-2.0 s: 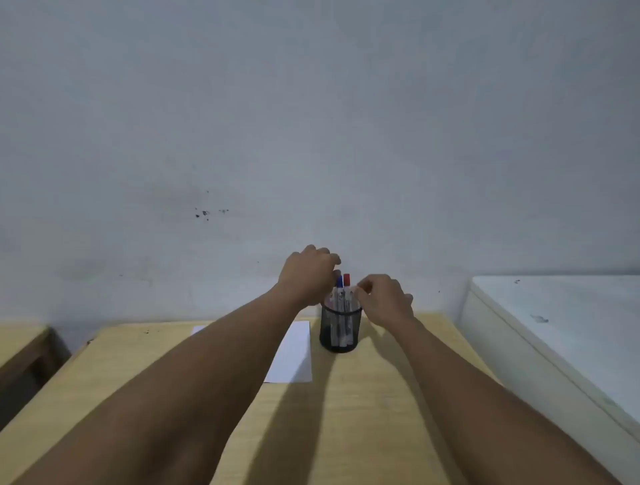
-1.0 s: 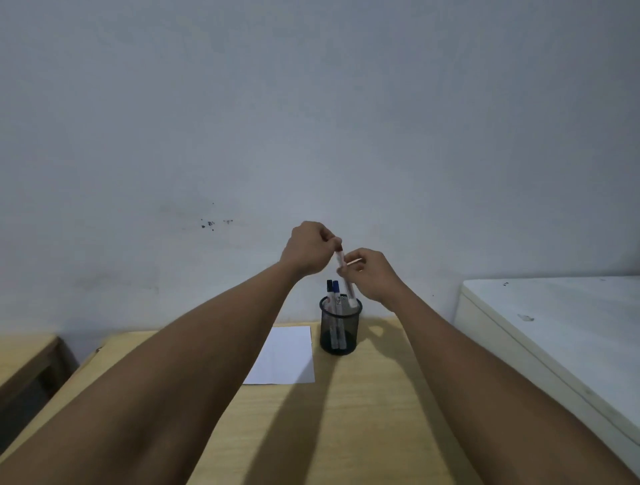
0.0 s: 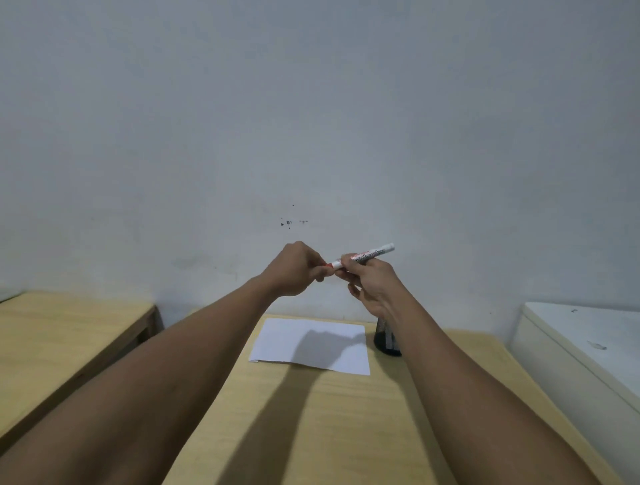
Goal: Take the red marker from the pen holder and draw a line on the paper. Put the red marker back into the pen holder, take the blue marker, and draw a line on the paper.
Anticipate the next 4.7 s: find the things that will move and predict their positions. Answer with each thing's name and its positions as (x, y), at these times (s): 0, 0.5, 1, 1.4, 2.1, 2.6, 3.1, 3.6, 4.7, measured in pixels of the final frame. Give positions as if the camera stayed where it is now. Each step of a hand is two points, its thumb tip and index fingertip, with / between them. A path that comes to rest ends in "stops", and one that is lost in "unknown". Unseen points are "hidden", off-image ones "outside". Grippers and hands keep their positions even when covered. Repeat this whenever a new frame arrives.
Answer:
red marker: (360, 258) (314, 288) (291, 296) (290, 301) (289, 301) (289, 302) (295, 294) (350, 275) (416, 271)
red marker cap: (327, 267) (271, 326) (270, 341) (271, 341) (271, 340) (271, 341) (271, 340) (304, 296) (409, 242)
left hand: (331, 270)/(326, 277) (275, 326)/(270, 329) (273, 339)/(272, 342) (275, 340)/(271, 338) (275, 339)/(270, 340) (275, 339)/(269, 340) (275, 339)/(269, 341) (310, 295)/(309, 294) (414, 247)/(410, 239)
right hand: (341, 260)/(339, 260) (294, 289)/(298, 297) (274, 308)/(277, 315) (273, 308)/(277, 318) (271, 310)/(273, 317) (269, 312)/(274, 318) (277, 300)/(278, 308) (326, 278)/(326, 281) (408, 260)/(409, 257)

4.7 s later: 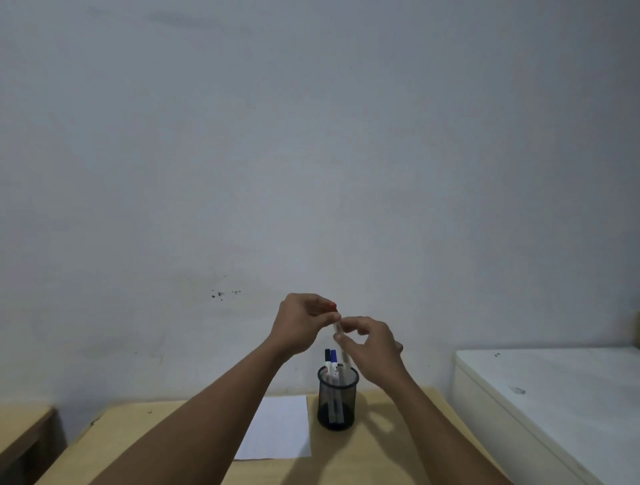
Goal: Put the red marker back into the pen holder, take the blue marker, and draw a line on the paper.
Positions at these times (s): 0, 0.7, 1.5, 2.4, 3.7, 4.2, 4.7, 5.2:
red marker: (341, 340) (344, 368) (339, 384) stops
blue marker: (336, 384) (337, 385) (322, 320) (254, 352) (223, 380) (223, 381) (224, 378) (262, 337)
red marker cap: (334, 309) (343, 347) hidden (339, 355) stops
blue marker cap: (333, 356) (333, 352) (312, 299) (218, 371) (196, 431) (197, 432) (197, 432) (212, 390)
left hand: (339, 315)/(335, 306) (336, 349)/(332, 346) (310, 292)/(314, 295) (216, 373)/(211, 386) (199, 427)/(195, 432) (198, 427)/(196, 432) (199, 427)/(196, 430) (214, 386)/(214, 387)
right hand: (335, 328)/(336, 324) (344, 353)/(339, 334) (327, 335)/(329, 333) (237, 359)/(236, 358) (207, 390)/(209, 398) (206, 390)/(210, 399) (208, 388)/(209, 394) (249, 340)/(247, 340)

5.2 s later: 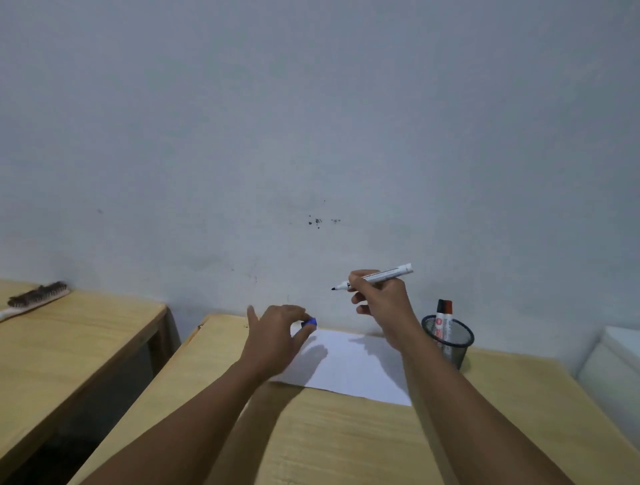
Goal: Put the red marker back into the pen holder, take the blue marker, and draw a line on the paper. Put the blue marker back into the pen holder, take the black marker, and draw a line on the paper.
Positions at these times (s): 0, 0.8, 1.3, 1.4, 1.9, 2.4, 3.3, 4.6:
blue marker: (373, 278) (525, 255) (474, 283) (473, 288) (468, 298) (451, 336) (443, 341) (443, 341)
black marker: (439, 326) (439, 326) (439, 326) (439, 326) (439, 326) (436, 335) (456, 260) (320, 310)
blue marker cap: (310, 322) (452, 262) (455, 271) (454, 269) (472, 276) (453, 306) hidden (443, 306)
black marker cap: (441, 306) (441, 306) (441, 306) (441, 306) (441, 306) (438, 302) (402, 270) (288, 351)
left hand: (314, 319)/(312, 319) (464, 267)/(457, 257) (464, 271)/(463, 265) (462, 270)/(460, 259) (440, 301)/(428, 290) (443, 304)/(438, 293) (410, 280)/(400, 269) (289, 350)/(289, 354)
right hand: (352, 278)/(350, 278) (489, 246)/(476, 261) (479, 280)/(486, 268) (471, 290)/(468, 282) (458, 300)/(468, 260) (459, 309)/(448, 291) (422, 261)/(421, 258) (297, 319)/(302, 318)

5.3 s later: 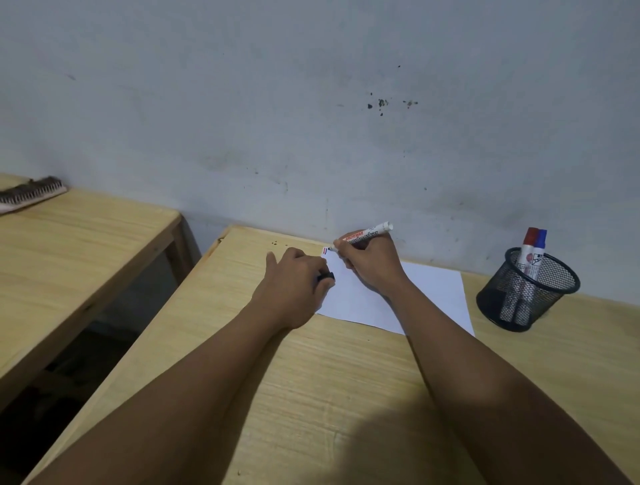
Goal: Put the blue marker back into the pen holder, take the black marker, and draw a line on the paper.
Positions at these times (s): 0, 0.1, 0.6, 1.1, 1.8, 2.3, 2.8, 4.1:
black marker: (361, 237) (362, 236) (363, 239) (385, 220) outside outside outside (547, 279)
black marker cap: (326, 277) (326, 276) (327, 277) (326, 275) (536, 185) outside outside (558, 240)
left hand: (330, 275)/(329, 279) (330, 275)/(329, 279) (330, 275)/(329, 277) (330, 276)/(330, 278) (535, 193)/(530, 187) outside outside (568, 296)/(536, 256)
right hand: (339, 241)/(345, 256) (339, 241)/(344, 254) (336, 246)/(342, 254) (356, 224)/(355, 230) (615, 169)/(572, 185) outside outside (573, 245)/(568, 211)

